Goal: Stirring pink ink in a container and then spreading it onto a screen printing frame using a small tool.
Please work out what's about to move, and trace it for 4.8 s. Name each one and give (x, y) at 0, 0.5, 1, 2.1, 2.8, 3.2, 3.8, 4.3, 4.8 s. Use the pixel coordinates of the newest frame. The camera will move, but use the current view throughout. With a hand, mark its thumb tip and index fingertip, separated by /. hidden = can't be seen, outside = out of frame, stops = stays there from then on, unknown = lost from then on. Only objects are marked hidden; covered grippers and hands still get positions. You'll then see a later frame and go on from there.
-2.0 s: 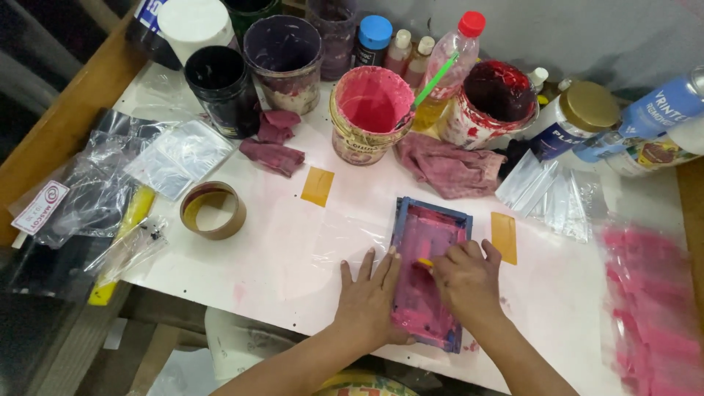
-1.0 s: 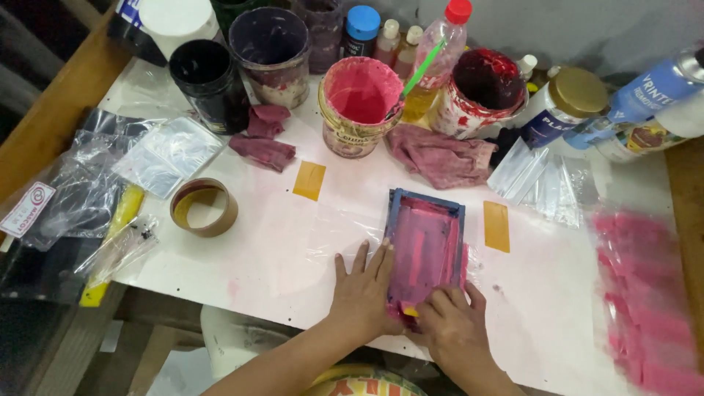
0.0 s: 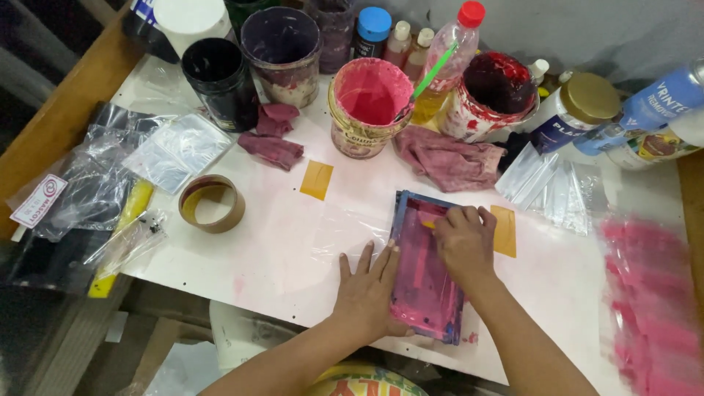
small yellow squeegee: (432, 225) (420, 304) (431, 235) (416, 314) (424, 208) (406, 309) (436, 214) (423, 310) (448, 215)
right hand: (440, 226)/(441, 228) (423, 309)/(413, 297) (433, 236)/(435, 238) (409, 324)/(425, 319) (427, 209)/(434, 214) (409, 309)/(416, 316) (443, 215)/(441, 216) (429, 312)/(427, 311) (451, 217)/(452, 220)

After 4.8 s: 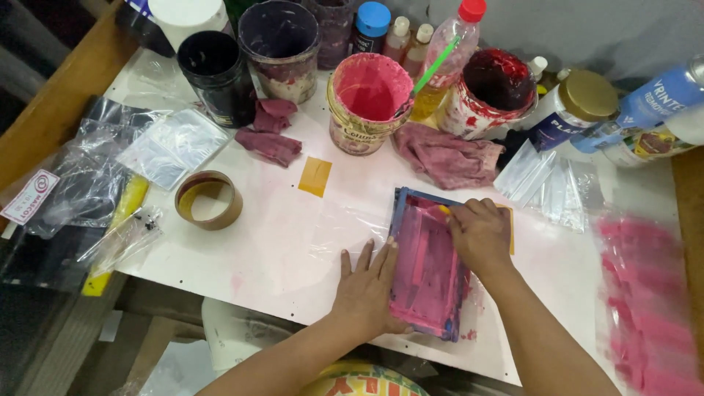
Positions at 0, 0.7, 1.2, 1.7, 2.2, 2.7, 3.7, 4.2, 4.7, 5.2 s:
small yellow squeegee: (448, 212) (434, 216) (440, 212) (432, 210) (415, 296) (432, 227) (441, 210) (417, 282) (439, 220) (439, 218)
right hand: (451, 214)/(451, 217) (438, 215)/(440, 221) (444, 214)/(443, 214) (444, 215)/(441, 218) (422, 295)/(424, 301) (436, 230)/(436, 228) (448, 216)/(448, 221) (426, 286)/(425, 284) (443, 227)/(445, 224) (442, 224)/(447, 225)

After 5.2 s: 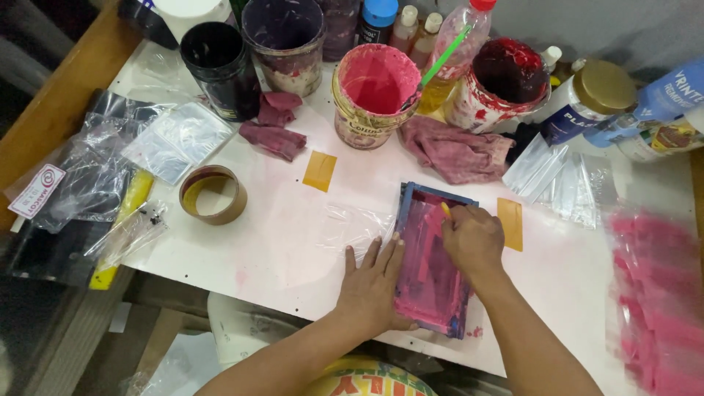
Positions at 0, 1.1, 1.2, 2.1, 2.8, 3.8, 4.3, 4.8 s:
small yellow squeegee: (445, 213) (439, 254) (445, 233) (437, 204) (434, 278) (440, 205) (418, 303) (453, 222)
right hand: (448, 220)/(453, 221) (444, 259)/(446, 255) (448, 242)/(450, 238) (429, 201)/(441, 206) (440, 279)/(441, 290) (452, 208)/(446, 209) (427, 311)/(424, 303) (456, 225)/(462, 242)

